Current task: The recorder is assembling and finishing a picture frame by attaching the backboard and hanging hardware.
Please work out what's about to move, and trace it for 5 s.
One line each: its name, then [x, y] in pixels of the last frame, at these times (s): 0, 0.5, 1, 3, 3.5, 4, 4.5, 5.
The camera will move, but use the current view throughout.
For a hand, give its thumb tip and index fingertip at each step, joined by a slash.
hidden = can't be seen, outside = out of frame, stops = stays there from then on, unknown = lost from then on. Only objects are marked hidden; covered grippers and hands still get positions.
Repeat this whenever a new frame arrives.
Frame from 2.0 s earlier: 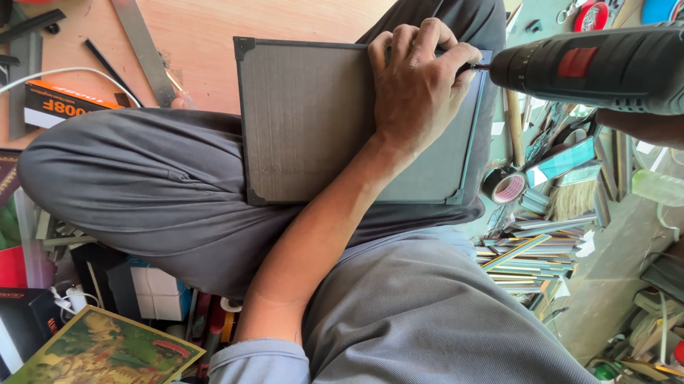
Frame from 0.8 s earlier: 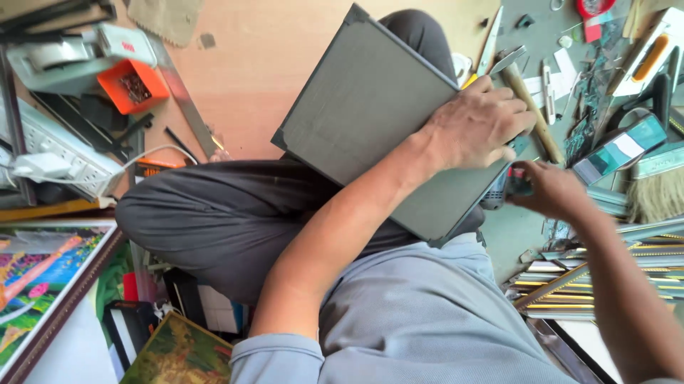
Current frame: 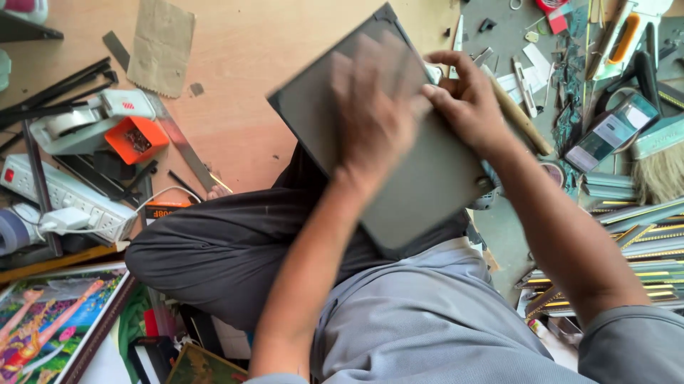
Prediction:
dark picture frame with backboard: [383, 133] [355, 159] [356, 158] [351, 158] [340, 181] [355, 165] stops
left hand: [431, 106]/[419, 69] [401, 104]/[367, 46] [395, 86]/[364, 54] [369, 80]/[360, 57] [351, 99]/[339, 66] [376, 83]/[363, 57] [376, 78]/[361, 56] [372, 78]/[358, 55]
right hand: [425, 92]/[425, 71] [420, 138]/[423, 123] [449, 57]/[454, 56] unknown

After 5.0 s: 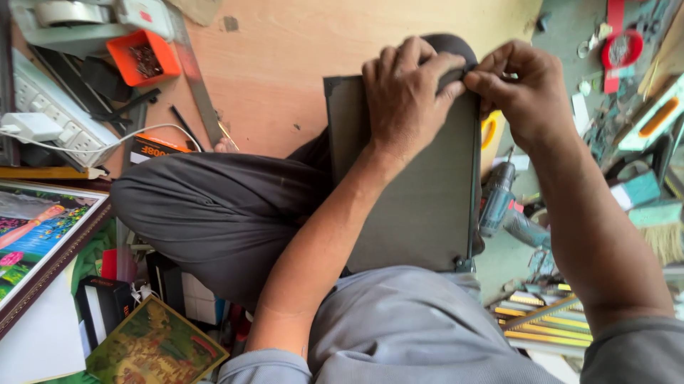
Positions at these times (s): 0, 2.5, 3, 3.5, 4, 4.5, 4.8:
dark picture frame with backboard: [404, 174] [398, 161] [399, 155] [398, 154] [398, 155] stops
cordless drill: [499, 203] [606, 93] [619, 87] [634, 79] [638, 74] [649, 79] [649, 82]
left hand: [460, 90]/[458, 60] [467, 82]/[467, 69] [467, 80]/[466, 65] [460, 75]/[465, 63] [465, 73]/[466, 69] [472, 76]/[472, 70] [469, 76]/[474, 72]
right hand: [470, 78]/[482, 76] [614, 135]/[621, 125] unknown

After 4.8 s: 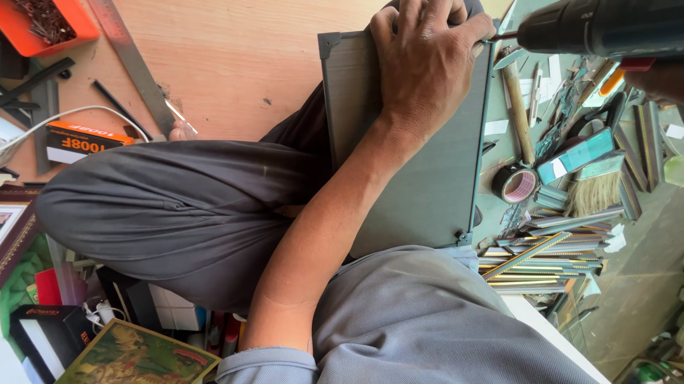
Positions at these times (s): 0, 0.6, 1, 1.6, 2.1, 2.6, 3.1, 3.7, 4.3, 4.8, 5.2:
dark picture frame with backboard: [404, 139] [410, 136] [411, 139] [409, 143] [441, 168] [441, 168] [409, 163] [476, 230] [466, 210] [434, 196] [459, 203]
cordless drill: [615, 27] [623, 40] [623, 39] [613, 31] [534, 185] [535, 223] stops
blue and white tape measure: hidden hidden hidden hidden hidden hidden hidden [652, 192] [466, 249] [617, 125] [620, 149]
black tape roll with pink core: [516, 183] [516, 183] [516, 183] [516, 183] [526, 184] [534, 185] [539, 193] stops
left hand: [478, 38]/[486, 32] [480, 33]/[490, 23] [487, 42]/[487, 27] [481, 37]/[484, 26] outside/[674, 292] outside [338, 196]/[322, 156] [444, 180]/[442, 154] [436, 251]/[426, 225] [298, 173]/[286, 161] [354, 170]/[337, 134]
right hand: [624, 81]/[622, 79] [635, 92]/[619, 74] [630, 96]/[609, 72] [653, 66]/[647, 43] [515, 192]/[528, 178] [499, 215]/[507, 196] [469, 84]/[473, 68] [631, 203]/[657, 163] [445, 284]/[481, 242] unknown

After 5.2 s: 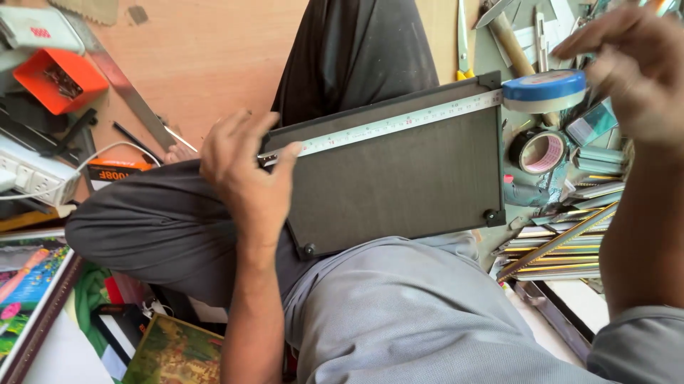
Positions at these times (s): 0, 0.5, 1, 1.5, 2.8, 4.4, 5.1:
dark picture frame with backboard: [393, 165] [398, 174] [394, 162] [375, 161] [369, 171] [399, 160] [390, 156]
blue and white tape measure: [543, 91] [533, 87] [525, 75] [490, 82] [490, 114] hidden hidden
white utility knife: [541, 43] [537, 23] hidden hidden [384, 108] hidden [523, 22]
left hand: [296, 146]/[267, 116] [358, 136]/[336, 120] [351, 127]/[329, 108] [347, 118]/[329, 100] [346, 123]/[331, 105] [373, 141]/[340, 95] [377, 132]/[353, 86]
right hand: [573, 70]/[576, 53] [538, 23]/[542, 21] [505, 19]/[515, 20] [426, 101]/[412, 93] [382, 112]/[381, 107] unknown

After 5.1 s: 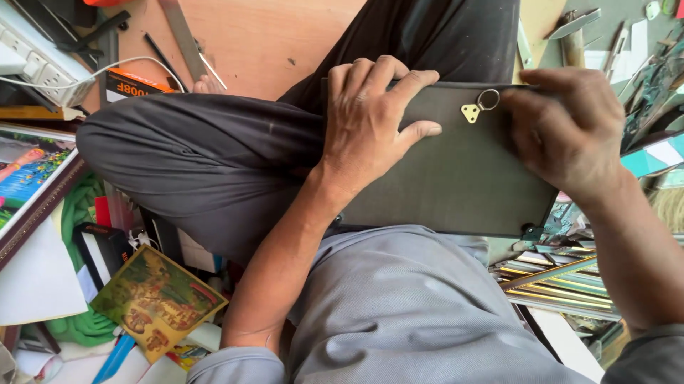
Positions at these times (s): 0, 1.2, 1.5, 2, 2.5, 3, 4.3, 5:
wooden-handled hammer: [574, 48] [574, 48] [574, 48] [574, 48] [574, 48] [574, 48] [574, 48] outside
metal ring hanger: [480, 106] [456, 88] [459, 91] [454, 85] [455, 82] [461, 87] [462, 88] [467, 86]
left hand: [438, 130]/[432, 75] [445, 101]/[434, 82] [453, 105]/[440, 85] [449, 96]/[452, 74] [449, 98]/[451, 79] [450, 100]/[455, 81] [466, 107]/[463, 98] [466, 107]/[464, 101]
right hand: [505, 122]/[504, 108] [464, 93]/[464, 84] [487, 96]/[486, 80] [596, 55]/[599, 41] [648, 43]/[638, 42] [477, 99]/[480, 100] [602, 91]/[601, 73] [674, 84]/[655, 90]

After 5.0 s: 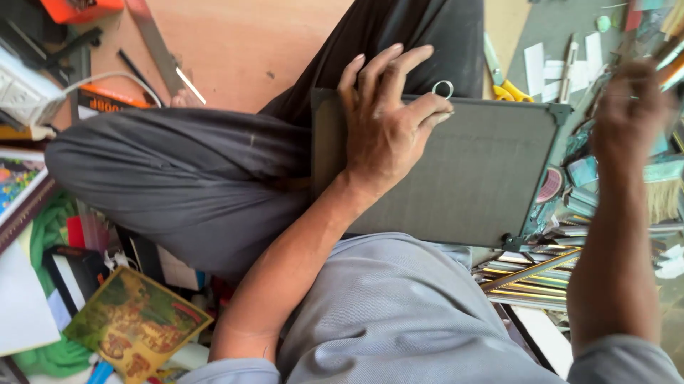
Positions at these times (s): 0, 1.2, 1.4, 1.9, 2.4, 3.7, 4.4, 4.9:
dark picture frame with backboard: [433, 169] [431, 174] [430, 178] [432, 178] [443, 179] [452, 184] [476, 193] [484, 180]
wooden-handled hammer: [636, 48] [555, 61] [544, 63] [522, 73] stops
metal ring hanger: [442, 94] [434, 99] [436, 105] [444, 106] [454, 107] [457, 111] [476, 113] [477, 104]
left hand: [443, 114]/[441, 108] [439, 115]/[435, 115] [439, 121]/[433, 118] [439, 120]/[447, 100] [445, 121]/[456, 105] [452, 124]/[459, 108] [464, 130]/[476, 112] [466, 118]/[474, 99]
right hand: [621, 89]/[605, 94] [586, 128]/[582, 123] [546, 117]/[555, 96] [570, 101]/[567, 91] [454, 134]/[463, 119] [649, 71]/[636, 83] outside outside

